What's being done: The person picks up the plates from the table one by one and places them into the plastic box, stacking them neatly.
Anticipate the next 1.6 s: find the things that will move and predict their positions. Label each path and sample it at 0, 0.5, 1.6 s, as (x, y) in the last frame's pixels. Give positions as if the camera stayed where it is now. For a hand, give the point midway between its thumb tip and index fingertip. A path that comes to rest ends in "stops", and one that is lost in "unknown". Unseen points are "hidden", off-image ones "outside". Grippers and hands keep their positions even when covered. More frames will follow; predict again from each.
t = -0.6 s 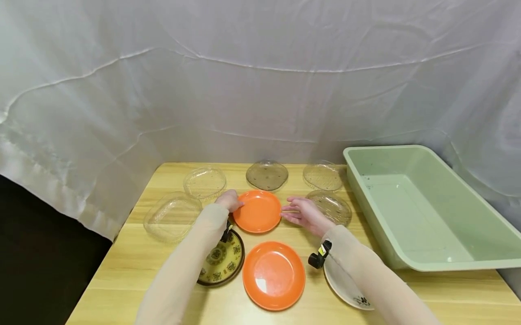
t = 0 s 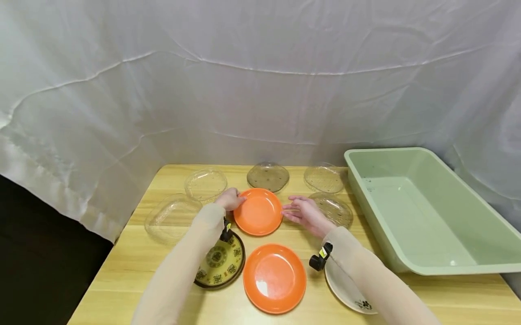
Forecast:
orange plastic plate: (258, 212) (260, 210) (276, 198)
left hand: (245, 200) (249, 192) (259, 183)
right hand: (292, 201) (297, 199) (309, 192)

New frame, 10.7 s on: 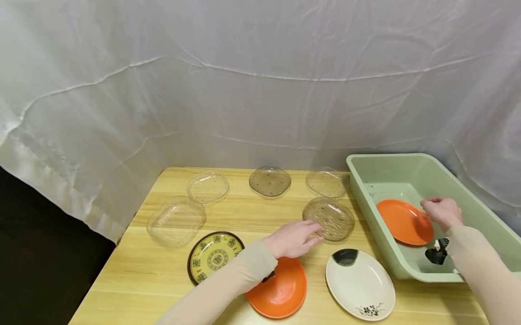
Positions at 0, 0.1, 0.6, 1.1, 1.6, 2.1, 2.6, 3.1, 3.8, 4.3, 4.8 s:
white plate with black floral pattern: (360, 284) (360, 284) (360, 284) (360, 284) (360, 284) (348, 275) (330, 270) (328, 270) (329, 270) (328, 268) (319, 256)
left hand: (326, 234) (325, 234) (326, 233) (334, 257) (334, 259) (323, 253) (308, 248) (306, 246) (311, 246) (312, 246) (306, 236)

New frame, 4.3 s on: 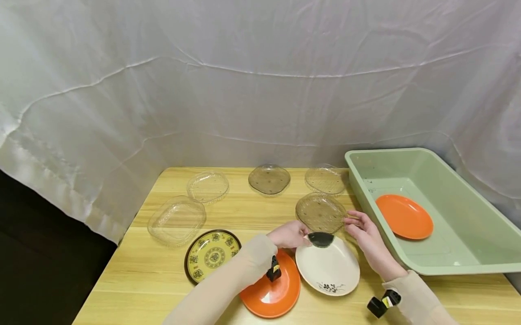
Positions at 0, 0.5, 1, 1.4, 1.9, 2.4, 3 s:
white plate with black floral pattern: (327, 265) (318, 253) (300, 233) (295, 218) (295, 212) (296, 213) (302, 212)
left hand: (311, 243) (305, 233) (285, 216) (277, 204) (273, 200) (279, 202) (281, 199)
right hand: (348, 219) (338, 219) (326, 214) (318, 208) (311, 205) (314, 205) (319, 207)

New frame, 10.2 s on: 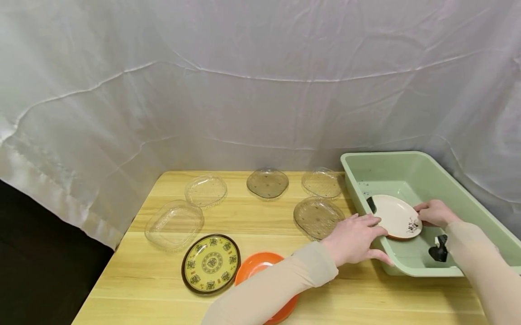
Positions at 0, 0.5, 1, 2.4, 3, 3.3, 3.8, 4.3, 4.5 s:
orange plastic plate: (262, 272) (262, 272) (262, 272) (262, 272) (259, 304) (262, 300) (265, 282) (269, 268) (269, 268)

